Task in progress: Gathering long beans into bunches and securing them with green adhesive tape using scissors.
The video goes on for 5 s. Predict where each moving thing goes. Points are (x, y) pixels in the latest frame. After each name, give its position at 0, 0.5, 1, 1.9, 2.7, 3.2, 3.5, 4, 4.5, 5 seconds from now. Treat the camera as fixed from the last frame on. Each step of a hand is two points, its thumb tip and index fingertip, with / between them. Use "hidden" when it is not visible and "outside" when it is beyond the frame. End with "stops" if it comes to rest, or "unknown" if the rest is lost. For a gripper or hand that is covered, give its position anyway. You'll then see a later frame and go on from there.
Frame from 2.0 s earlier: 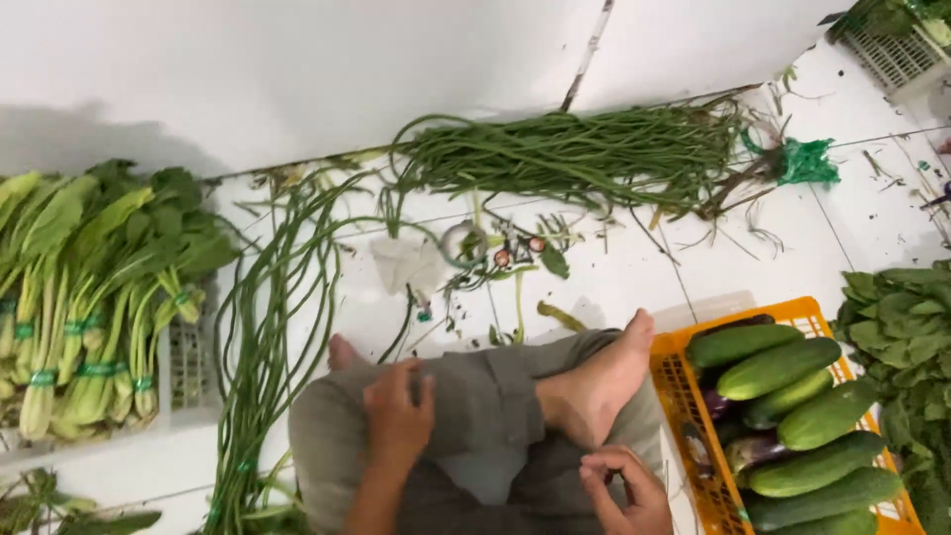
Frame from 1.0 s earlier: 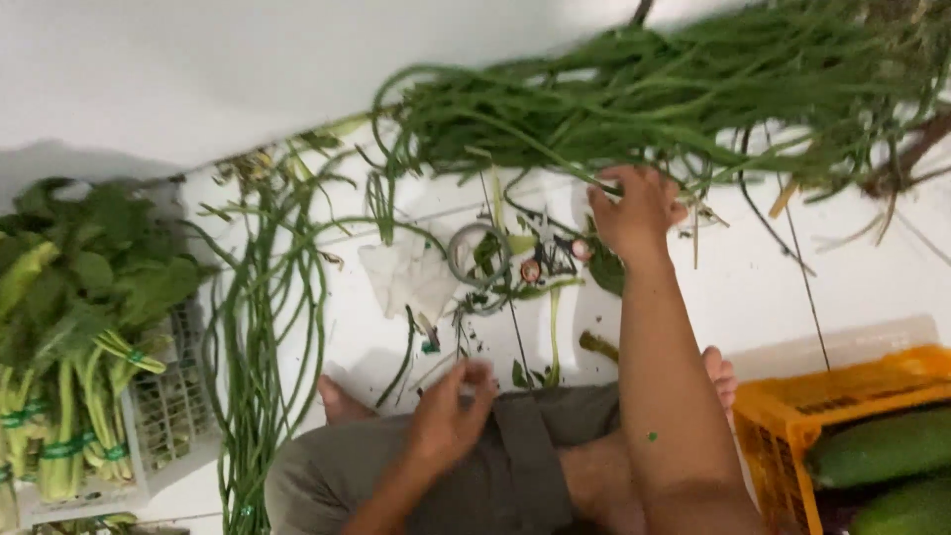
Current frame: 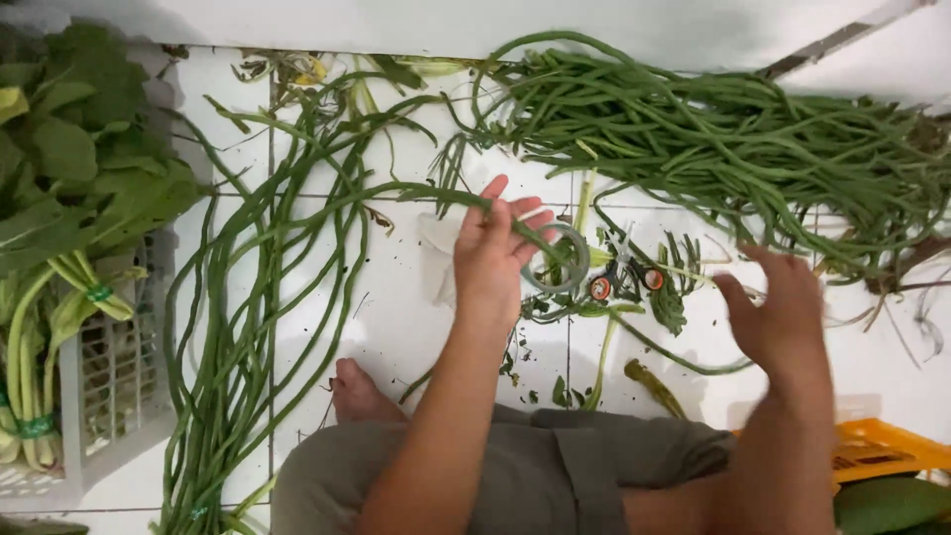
bunch of long beans: (557, 259) (555, 277) (565, 291) (659, 284) (610, 317) (603, 318) (584, 307) (580, 313) (579, 303) (587, 317)
left hand: (499, 203)/(507, 182) (503, 208)/(518, 197) (512, 210)/(530, 201) (499, 202)/(531, 212) (603, 246)/(622, 248) (582, 231)/(602, 254) (499, 212)/(517, 232) (502, 213)/(530, 217) (555, 219)/(580, 219) (512, 219)/(538, 220)
right hand: (721, 275)/(741, 250) (625, 132)/(631, 128) (599, 324)/(599, 301) (857, 348)/(870, 370) (598, 239)/(593, 257) (652, 168)/(615, 171) (629, 157)/(646, 100) (625, 228)/(627, 216) (583, 276)/(587, 262) (724, 227)/(744, 203)

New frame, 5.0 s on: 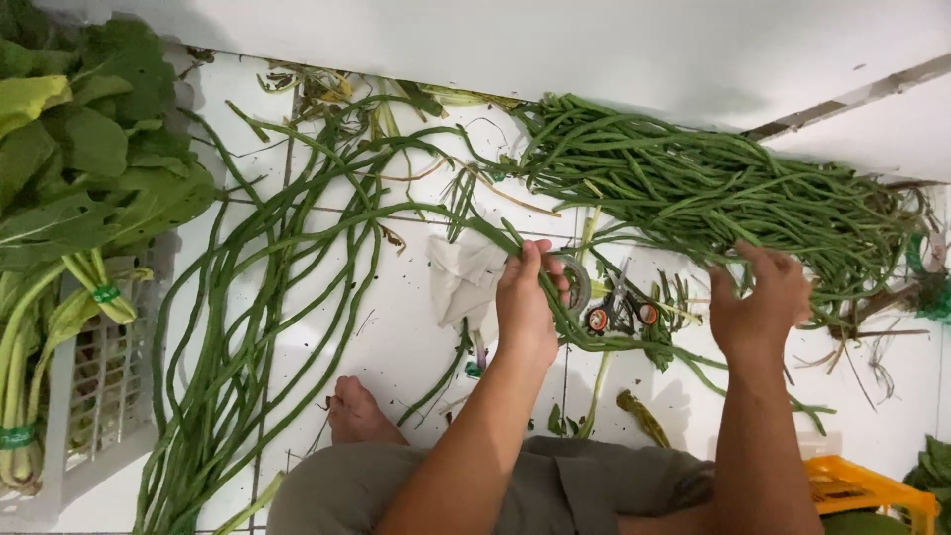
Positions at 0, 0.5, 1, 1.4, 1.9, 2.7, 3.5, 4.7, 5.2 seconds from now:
bunch of long beans: (594, 342) (578, 334) (587, 341) (572, 321) (595, 340) (621, 357) (599, 350) (625, 370) (614, 364)
left hand: (528, 244)/(551, 247) (515, 243)/(539, 251) (517, 246)/(542, 245) (534, 241)/(563, 248) (464, 223)/(512, 256) (563, 258)/(556, 287) (537, 250)/(579, 258) (573, 254)/(564, 297) (552, 244)/(570, 275)
right hand: (717, 266)/(735, 246) (601, 178)/(613, 155) (633, 268)/(630, 261) (574, 317)/(573, 303) (641, 369)/(654, 377) (676, 231)/(683, 204) (605, 309)/(614, 301) (646, 270)/(667, 242) (655, 272)/(659, 271)

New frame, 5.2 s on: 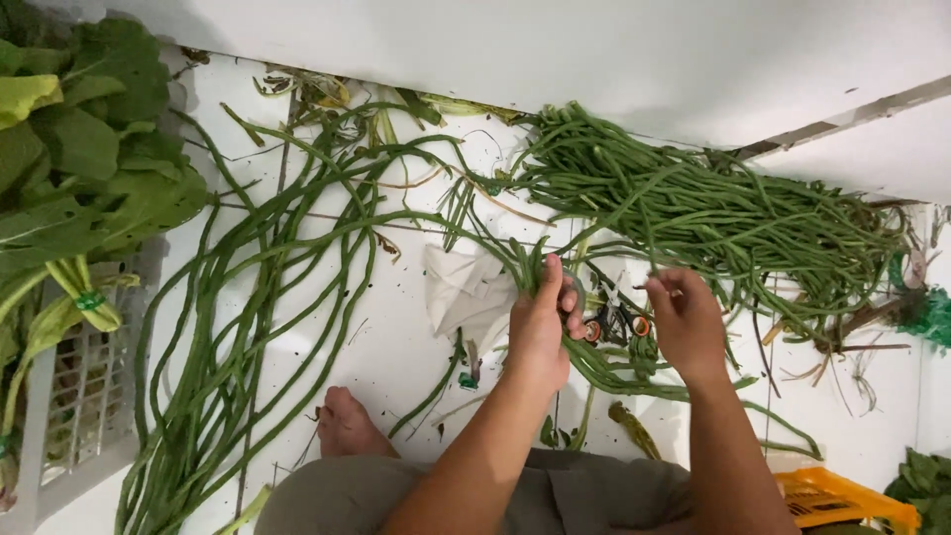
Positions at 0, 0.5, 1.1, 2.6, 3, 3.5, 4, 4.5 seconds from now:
bunch of long beans: (609, 377) (616, 378) (608, 370) (642, 371) (640, 388) (636, 383) (654, 380) (646, 378)
black and orange scissors: (614, 314) (614, 314) (614, 314) (614, 314) (614, 314) (635, 310) (665, 317) (630, 270)
left hand: (549, 256)/(567, 287) (588, 281)/(600, 273) (615, 288)/(611, 279) (550, 254)/(538, 291) (578, 253)/(557, 289) (566, 261)/(550, 290) (557, 258)/(550, 286) (556, 260)/(552, 282)
right hand: (649, 284)/(652, 283) (680, 372)/(681, 361) (629, 377)/(630, 363) (770, 407)/(775, 418) (664, 370)/(660, 348) (601, 323)/(637, 304) (670, 340)/(646, 317) (631, 291)/(641, 265)

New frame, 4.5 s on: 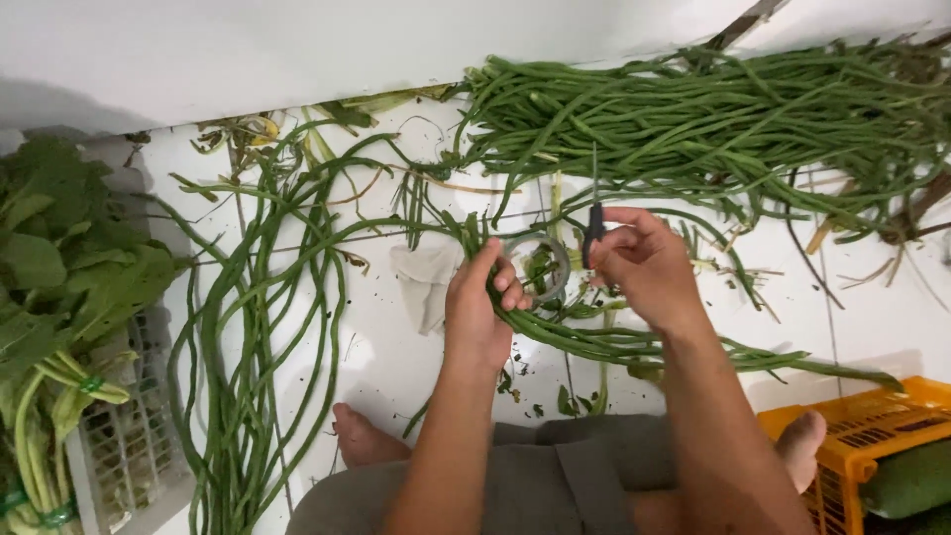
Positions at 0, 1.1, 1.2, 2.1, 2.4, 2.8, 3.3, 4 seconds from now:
bunch of long beans: (609, 345) (610, 303) (601, 303) stops
roll of green tape: (535, 267) (580, 228) (577, 231) (563, 267) (569, 268) (570, 273) (585, 263) (575, 242)
black and orange scissors: (594, 223) (626, 227) stops
left hand: (492, 240)/(495, 264) (459, 223)/(434, 238) (445, 226)/(391, 255) (573, 281)/(568, 255) (581, 288)/(572, 263) (590, 295)/(570, 276) (577, 287)/(565, 261) (582, 261)/(565, 219)
right hand: (591, 248)/(600, 217) (607, 230)/(618, 209) (599, 229)/(613, 210) (573, 278)/(571, 253) (578, 277)/(577, 252) (579, 279)/(581, 256) (588, 264)/(589, 242) (596, 275)/(588, 251)

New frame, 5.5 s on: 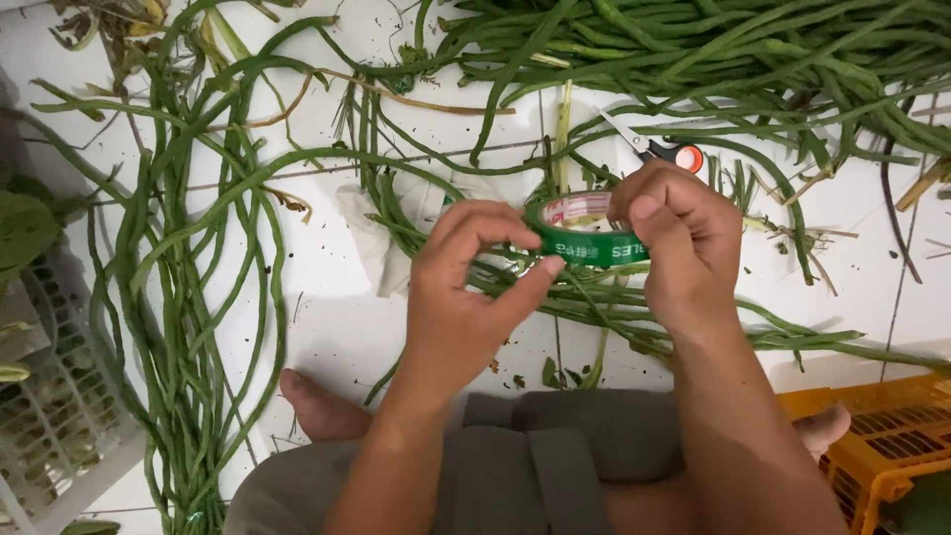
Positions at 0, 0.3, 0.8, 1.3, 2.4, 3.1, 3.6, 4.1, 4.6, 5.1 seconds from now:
bunch of long beans: (594, 300) (594, 300) (594, 300) (594, 300) (594, 300) (594, 300) (637, 319) (581, 294) (599, 278) (538, 273)
roll of green tape: (590, 230) (588, 216) (583, 225) (580, 229) (551, 343) (582, 303) (593, 276) (581, 291) (502, 339) (450, 325)
left hand: (550, 257)/(537, 247) (536, 246)/(535, 235) (527, 255)/(526, 258) (504, 246)/(507, 256) (521, 267)/(545, 279) (448, 215)/(380, 194) (429, 214)/(421, 205) (447, 199)/(441, 182) (395, 192)/(429, 243) (347, 224)/(382, 299)
right hand: (640, 196)/(635, 241) (611, 190)/(622, 245) (608, 197)/(621, 249) (628, 203)/(638, 245) (552, 292)/(546, 299) (607, 241)/(599, 252) (630, 215)/(620, 223) (602, 234)/(597, 239) (501, 304)/(507, 307) (460, 323)/(461, 322)

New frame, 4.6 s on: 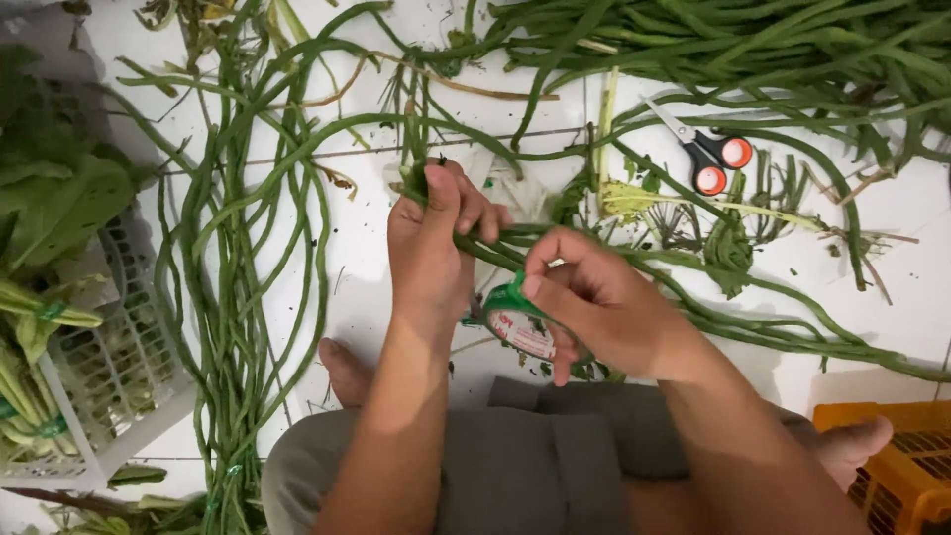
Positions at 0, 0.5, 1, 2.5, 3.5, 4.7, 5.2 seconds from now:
bunch of long beans: (624, 260) (552, 250) (588, 228) (672, 170) (692, 149) (665, 147) (672, 136)
roll of green tape: (526, 320) (477, 303) hidden (564, 312) (593, 300) hidden hidden
left hand: (433, 169)/(462, 221) (387, 198)/(415, 271) (288, 215)/(348, 277) (562, 239)/(557, 242) (615, 279)/(575, 275) (565, 254)/(559, 243) (558, 223)/(554, 227)
right hand: (527, 285)/(533, 289) (486, 301)/(487, 301) (558, 282)/(548, 250) (577, 226)/(573, 252) (608, 218)/(580, 204) (570, 235)/(563, 236) (585, 229)/(591, 215)

